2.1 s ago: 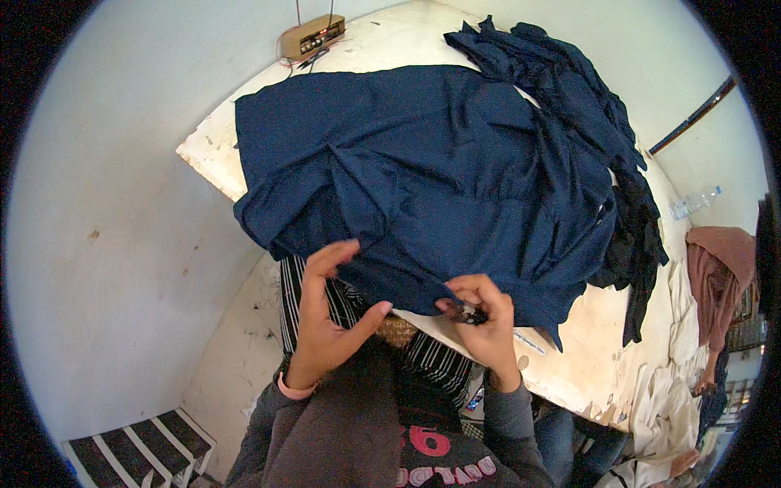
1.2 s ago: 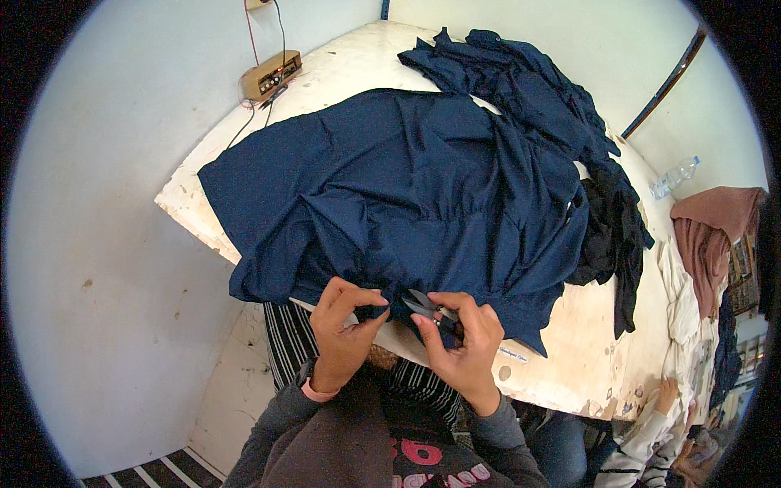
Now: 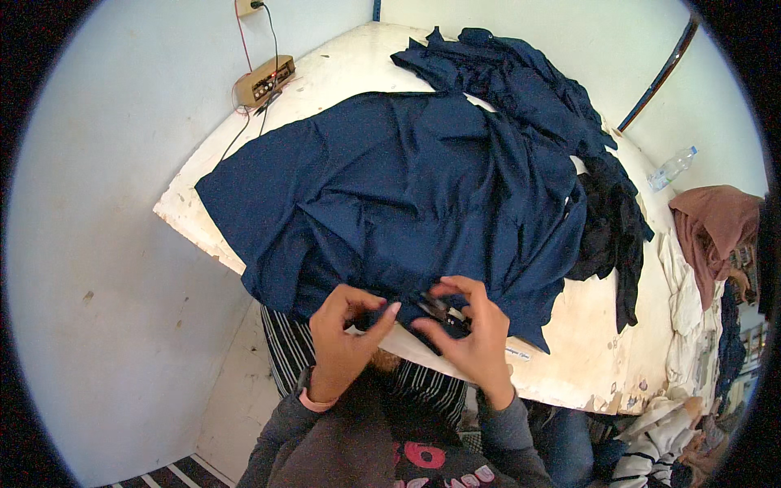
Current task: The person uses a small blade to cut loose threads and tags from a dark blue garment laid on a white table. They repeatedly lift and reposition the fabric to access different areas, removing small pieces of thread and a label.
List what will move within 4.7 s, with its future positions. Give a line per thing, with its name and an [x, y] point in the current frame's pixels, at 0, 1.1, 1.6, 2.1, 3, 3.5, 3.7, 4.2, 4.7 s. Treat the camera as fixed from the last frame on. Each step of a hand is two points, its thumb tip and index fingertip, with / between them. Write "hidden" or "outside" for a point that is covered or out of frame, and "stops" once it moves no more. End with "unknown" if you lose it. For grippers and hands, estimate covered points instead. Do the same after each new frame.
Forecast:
dark blue shirt: [409, 207] [400, 209] [400, 212] [408, 214] [403, 214] [404, 223] stops
black thread snips: [445, 312] [448, 310] [429, 321] [428, 324] [453, 312] [490, 283] [446, 349] [438, 338] [451, 321]
left hand: [389, 309]/[378, 304] [384, 312]/[406, 300] [386, 320]/[403, 308] [393, 327]/[407, 309] [385, 321]/[394, 307] [374, 324]/[380, 318] [380, 329]/[388, 321] [371, 324]/[380, 314] [350, 312]/[362, 302]
right hand: [424, 316]/[442, 290] [420, 312]/[431, 293] [422, 332]/[429, 308] [420, 331]/[427, 311] [438, 319]/[451, 294] [452, 284]/[449, 284] [426, 338]/[424, 312] [420, 338]/[434, 321] [427, 315]/[452, 297]

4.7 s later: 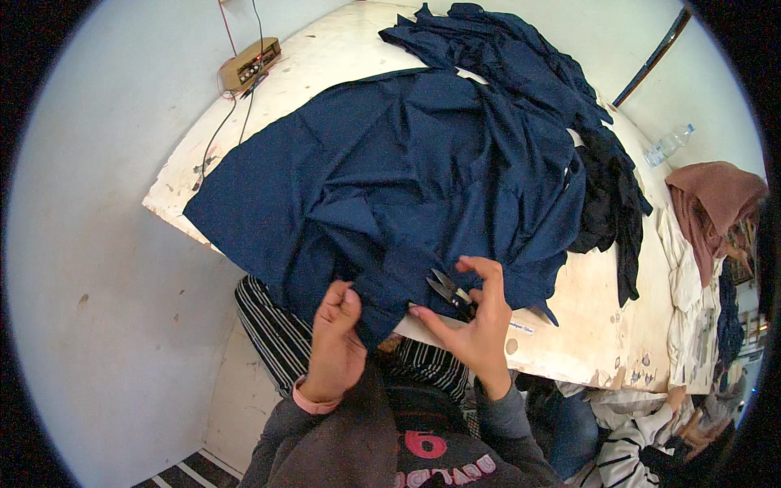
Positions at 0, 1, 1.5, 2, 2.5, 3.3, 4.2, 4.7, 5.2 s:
dark blue shirt: [400, 198] [399, 176] [405, 170] stops
black thread snips: [454, 296] [451, 215] [447, 217] [443, 224] [421, 252] [425, 255] [426, 254] [430, 252] [422, 255]
left hand: [349, 291]/[361, 280] [374, 262]/[346, 231] [407, 261]/[401, 241] [386, 246]/[381, 244] [386, 247]/[386, 240] [384, 251]/[387, 246] [389, 251]/[384, 245] [385, 252]/[381, 248] [382, 246]/[378, 241]
right hand: [429, 291]/[454, 272] [435, 216]/[444, 213] [435, 217]/[442, 212] [436, 224]/[445, 212] [407, 257]/[421, 248] [412, 261]/[428, 253] [407, 257]/[421, 252] [412, 256]/[425, 251] [405, 261]/[417, 255]

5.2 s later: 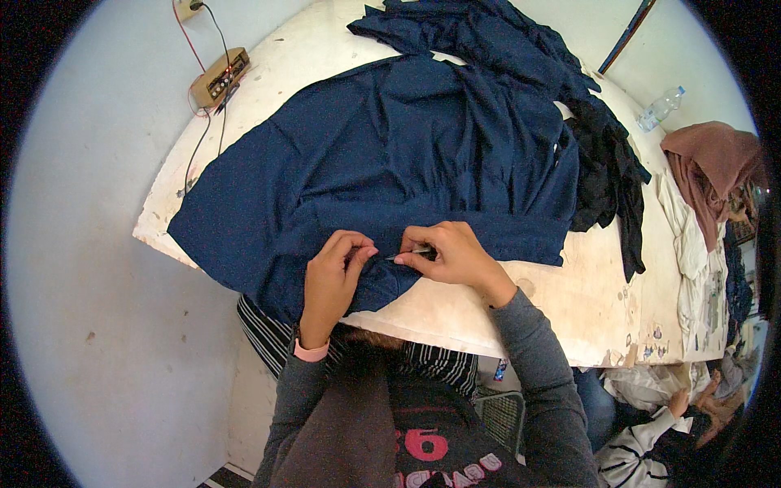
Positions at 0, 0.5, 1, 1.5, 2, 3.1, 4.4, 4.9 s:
dark blue shirt: [388, 168] [388, 167] [391, 169] [376, 179] [345, 33] [350, 192] [356, 192] [360, 191]
black thread snips: [415, 253] [426, 243] [504, 189] [517, 270] [662, 67] [432, 315] [446, 292] [420, 301]
left hand: [372, 248]/[367, 244] [362, 259]/[360, 258] [188, 301]/[198, 299] [315, 302]/[310, 280] [148, 80]/[129, 68] [356, 295]/[351, 283] [383, 295]/[382, 284] [382, 284]/[375, 278]
right hand: [398, 261]/[410, 252] [403, 254]/[414, 248] [467, 199]/[477, 203] [500, 297]/[501, 272] [663, 65]/[656, 39] [429, 322]/[423, 305] [430, 289]/[443, 282] [408, 299]/[425, 298]

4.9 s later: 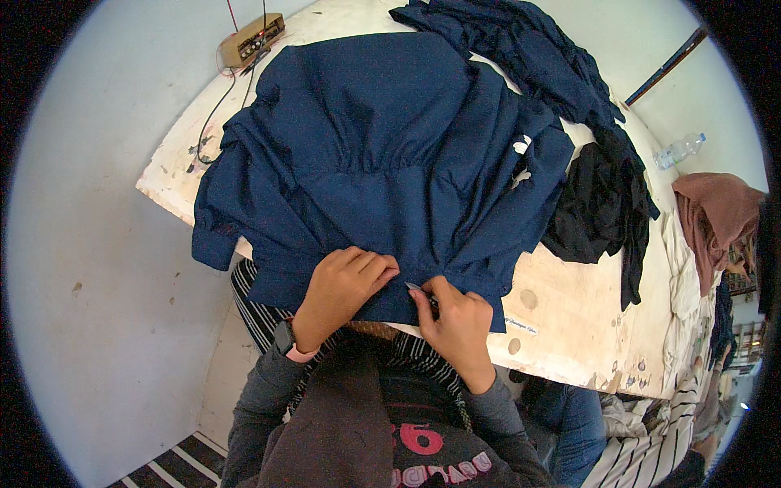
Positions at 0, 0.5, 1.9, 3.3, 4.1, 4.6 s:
black thread snips: [427, 296] [421, 293] [414, 289] [395, 288] stops
left hand: [391, 274]/[385, 267] [356, 245]/[360, 242] [337, 235]/[345, 245] [152, 311]/[160, 310] [177, 300]/[172, 296] [225, 228]/[217, 224]
right hand: [415, 293]/[432, 295] [407, 291]/[424, 292] [398, 285]/[416, 279] [384, 293]/[399, 285] stops

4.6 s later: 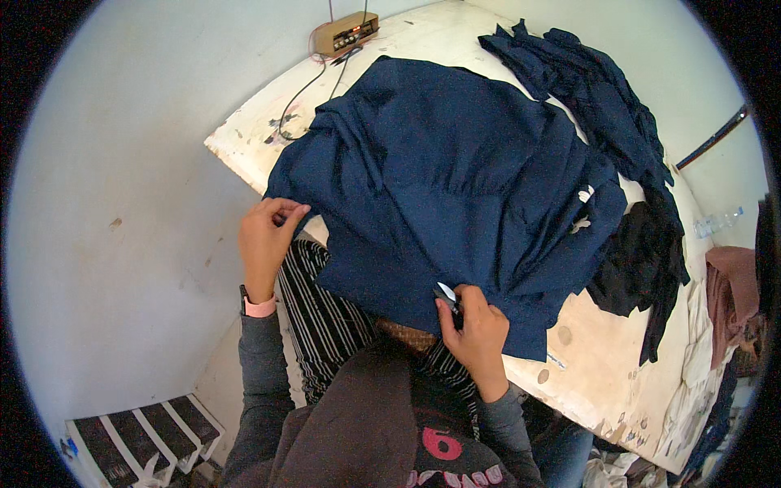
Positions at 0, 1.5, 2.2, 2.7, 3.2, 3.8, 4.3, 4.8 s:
dark blue shirt: [442, 201] [455, 197] [450, 195] [442, 197] [450, 198] [443, 194] [432, 192] [425, 191]
black thread snips: [449, 299] [417, 388] [538, 283] [531, 280] [533, 283] [538, 281] [431, 265] [428, 270]
left hand: [297, 206]/[288, 200] [397, 312]/[420, 250] [353, 222]/[342, 208] [446, 269]/[443, 248] [358, 222]/[357, 215] [377, 240]/[372, 239] [401, 247]/[393, 241] [388, 248]/[380, 242]
right hand: [440, 302]/[455, 296] [428, 393]/[420, 368] [523, 280]/[529, 278] [522, 283]/[528, 273] [523, 285]/[528, 274] [531, 283]/[539, 270] [423, 270]/[443, 251] [415, 271]/[436, 251]

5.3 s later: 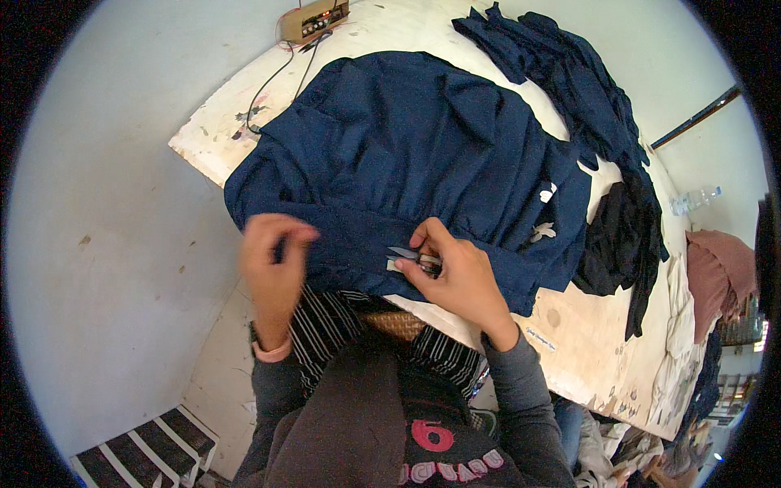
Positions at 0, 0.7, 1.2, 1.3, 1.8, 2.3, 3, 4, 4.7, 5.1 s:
black thread snips: [417, 257] [431, 247] [434, 243] [435, 243] [435, 248] [431, 293] [425, 299] [425, 296] [397, 289] [463, 283]
left hand: [298, 230]/[296, 232] [405, 308]/[405, 285] [411, 280]/[411, 271] [411, 279]/[412, 272] [406, 284]/[407, 276] [406, 292]/[406, 282] [405, 297]/[406, 286] [404, 296]/[406, 287] [373, 288]/[376, 279] [279, 303]/[273, 304]
right hand: [401, 267]/[417, 246] [411, 256]/[417, 263] [412, 256]/[417, 262] [412, 256]/[417, 262] [421, 256]/[431, 242] [442, 306]/[441, 287] [439, 310]/[434, 287] [439, 305]/[436, 289] [402, 299]/[403, 284] [452, 288]/[461, 272]

